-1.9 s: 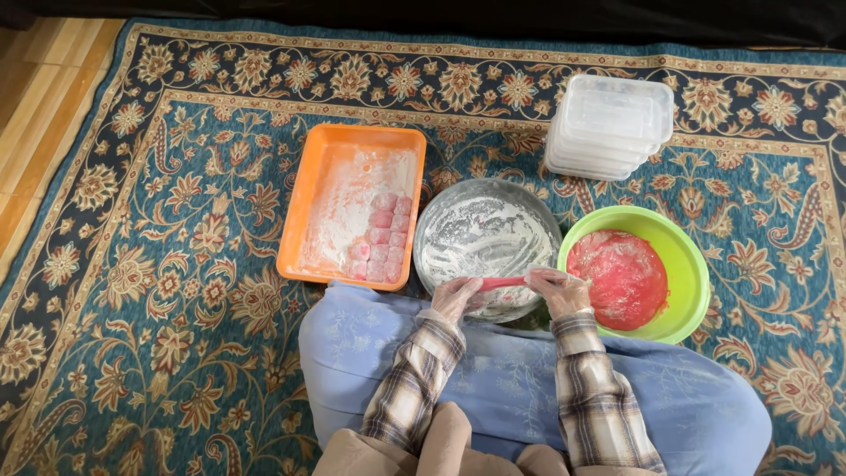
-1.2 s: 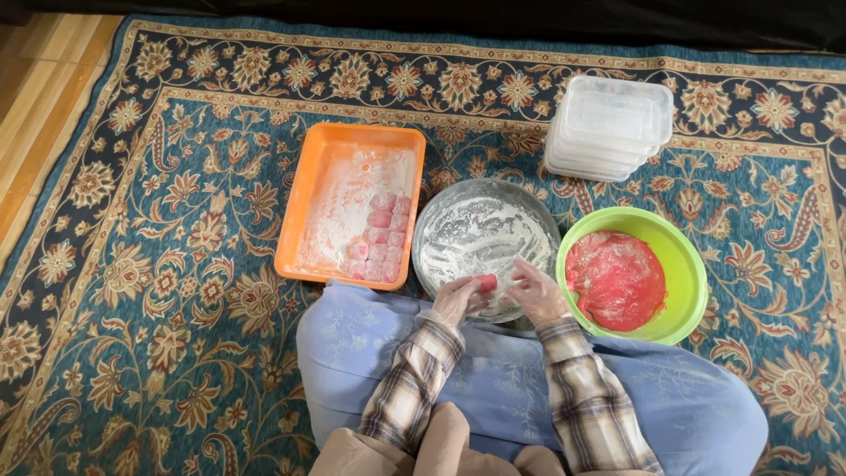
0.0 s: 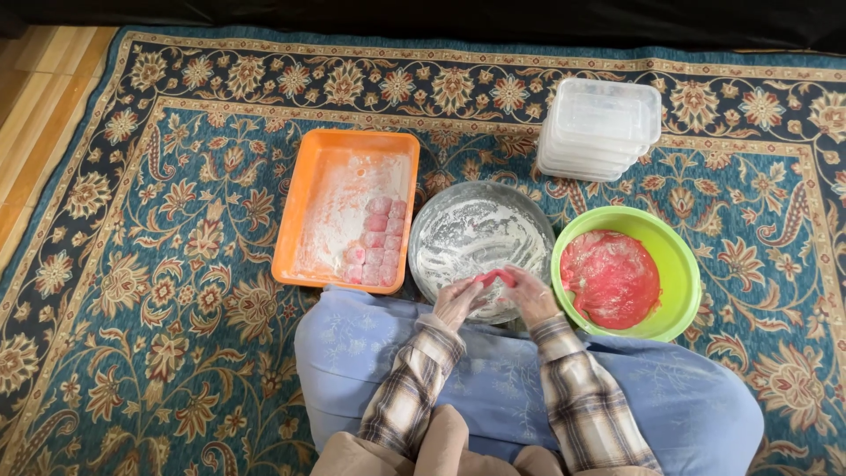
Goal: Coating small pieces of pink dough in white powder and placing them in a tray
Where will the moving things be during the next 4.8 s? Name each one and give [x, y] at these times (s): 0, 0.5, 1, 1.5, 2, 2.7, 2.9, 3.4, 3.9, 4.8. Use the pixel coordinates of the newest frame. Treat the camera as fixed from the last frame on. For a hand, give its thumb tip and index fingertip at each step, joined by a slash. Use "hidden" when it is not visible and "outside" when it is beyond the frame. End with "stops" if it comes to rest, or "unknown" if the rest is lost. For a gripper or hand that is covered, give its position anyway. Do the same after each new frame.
small piece of pink dough: [497, 275] [479, 281] [488, 298] [497, 291] [492, 295] [500, 290] [503, 293] [507, 281] [498, 291] [505, 295]
left hand: [488, 280]/[485, 279] [477, 277]/[476, 274] [487, 287]/[491, 291] [486, 287]/[489, 292] [484, 286]/[489, 296] [489, 285]/[496, 297] [485, 283]/[495, 294] [476, 278]/[482, 275] [489, 284]/[491, 283] [477, 280]/[480, 283]
right hand: [507, 292]/[504, 268] [505, 297]/[504, 262] [486, 301]/[481, 283] [492, 308]/[496, 282] [492, 292]/[493, 286] [482, 307]/[490, 283] [492, 299]/[493, 284] [503, 285]/[505, 272] [490, 295]/[492, 282] [510, 285]/[508, 286]

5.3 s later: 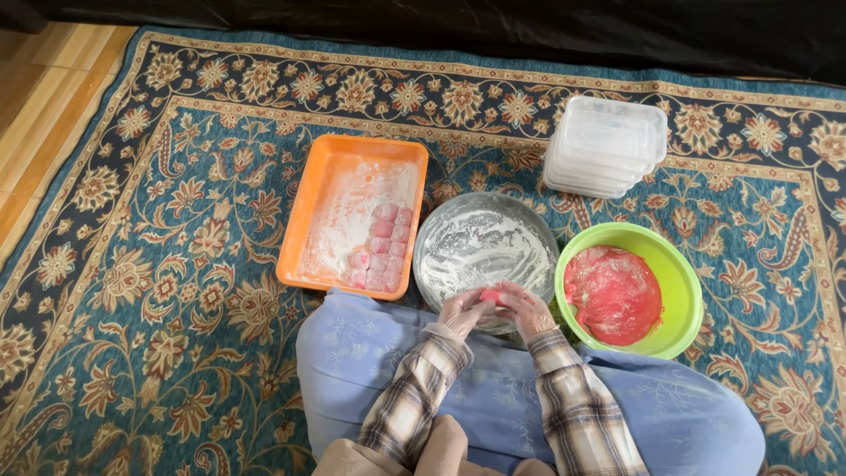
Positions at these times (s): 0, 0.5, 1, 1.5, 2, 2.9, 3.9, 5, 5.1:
right hand: [498, 296]/[496, 283] [494, 307]/[498, 279] [489, 305]/[491, 295] [516, 296]/[522, 286] [498, 314]/[509, 293] [503, 301]/[506, 293] [503, 316]/[502, 290] [520, 295]/[526, 289] [524, 292]/[526, 286]

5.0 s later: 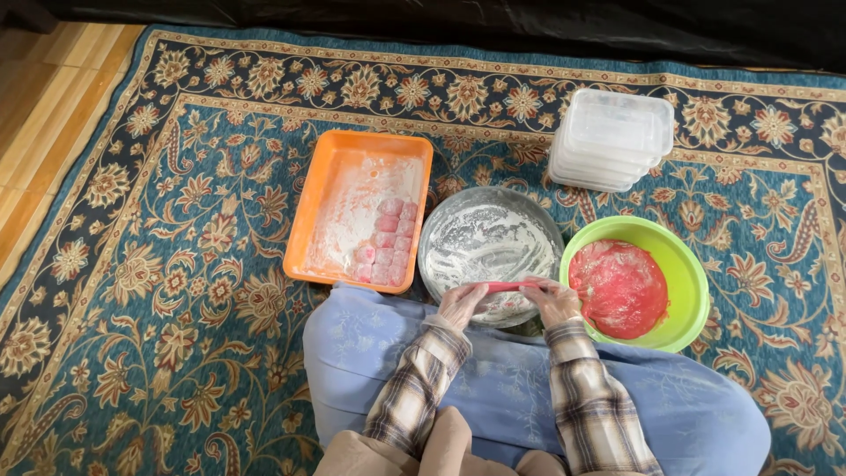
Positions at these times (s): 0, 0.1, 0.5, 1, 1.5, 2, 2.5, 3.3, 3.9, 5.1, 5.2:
small piece of pink dough: [504, 287] [503, 287] [483, 283] [490, 299] [498, 290] [486, 283] [494, 298] [500, 285] [468, 277] [486, 301] [487, 310]
left hand: [492, 284]/[493, 285] [497, 288]/[498, 285] [495, 286]/[495, 280] [504, 295]/[505, 298] [483, 285]/[485, 288] [487, 282]/[494, 276] [497, 287]/[502, 294] [479, 283]/[482, 285] [473, 277]/[472, 276] [487, 277]/[492, 287] [494, 293]/[494, 291]
right hand: [523, 289]/[529, 283] [527, 285]/[530, 280] [494, 297]/[488, 272] [487, 303]/[488, 289] [516, 290]/[523, 280] [495, 295]/[501, 276] [487, 309]/[487, 284] [525, 288]/[531, 279] [490, 294]/[487, 280] [489, 285]/[490, 275] [485, 287]/[490, 273]

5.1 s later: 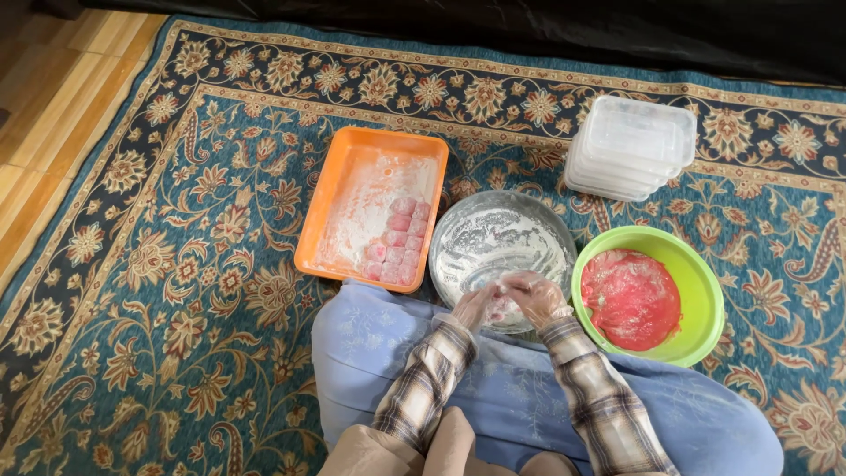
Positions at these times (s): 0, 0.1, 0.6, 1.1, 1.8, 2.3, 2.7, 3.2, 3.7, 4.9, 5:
small piece of pink dough: [497, 304] [497, 313] [494, 293] [507, 288] [503, 304] [510, 289] [505, 288] [500, 286] [507, 293] [494, 289] [503, 291]
left hand: [500, 280]/[504, 290] [506, 297]/[505, 294] [502, 288]/[502, 292] [509, 292]/[508, 287] [509, 294]/[509, 298] [499, 286]/[499, 288] stops
right hand: [500, 288]/[502, 278] [496, 290]/[501, 276] [508, 297]/[507, 286] [526, 290]/[526, 281] [500, 307]/[499, 292] [528, 292]/[532, 283] [517, 292]/[519, 283] [517, 307]/[516, 278] [507, 296]/[506, 289] [520, 303]/[511, 282] [531, 307]/[503, 299]

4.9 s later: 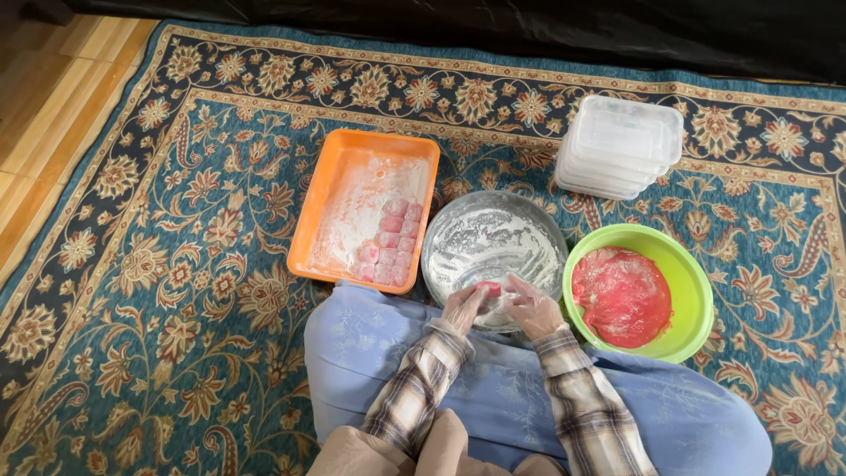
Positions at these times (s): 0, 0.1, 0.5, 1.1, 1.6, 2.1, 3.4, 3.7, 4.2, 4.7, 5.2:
left hand: [493, 282]/[496, 284] [495, 281]/[500, 286] [500, 290]/[502, 293] [486, 282]/[487, 285] [497, 291]/[493, 288] [502, 289]/[503, 297] [489, 283]/[490, 284] [498, 297]/[498, 296] [488, 283]/[487, 286] [503, 299]/[501, 287] [500, 289]/[503, 294]
right hand: [515, 302]/[506, 282] [525, 306]/[498, 299] [497, 302]/[492, 290] [530, 293]/[535, 282] [501, 304]/[498, 287] [496, 306]/[491, 293] [505, 308]/[503, 279] [488, 309]/[489, 286] [522, 287]/[529, 279] [505, 292]/[505, 279] [496, 308]/[499, 277]

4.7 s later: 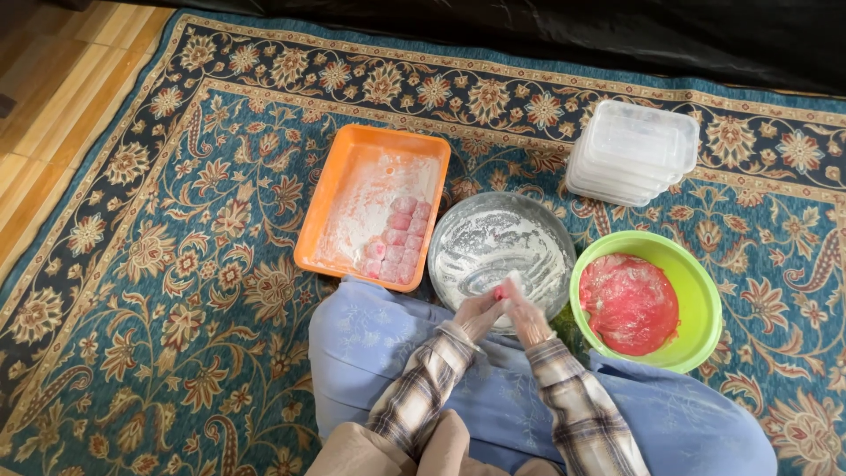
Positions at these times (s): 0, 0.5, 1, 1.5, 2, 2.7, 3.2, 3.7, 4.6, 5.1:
left hand: [510, 302]/[508, 290] [507, 292]/[510, 297] [493, 285]/[494, 290] [506, 295]/[506, 286] [495, 284]/[495, 285] [498, 286]/[496, 291] [503, 290]/[501, 289] [501, 286]/[498, 281] [493, 286]/[491, 289] [504, 292]/[504, 285]
right hand: [513, 296]/[512, 282] [502, 311]/[506, 280] [519, 297]/[523, 288] [519, 300]/[522, 287] [514, 296]/[518, 276] [507, 297]/[512, 288] [530, 292]/[535, 284] [516, 295]/[507, 285] [530, 292]/[535, 285] [517, 299]/[519, 290]

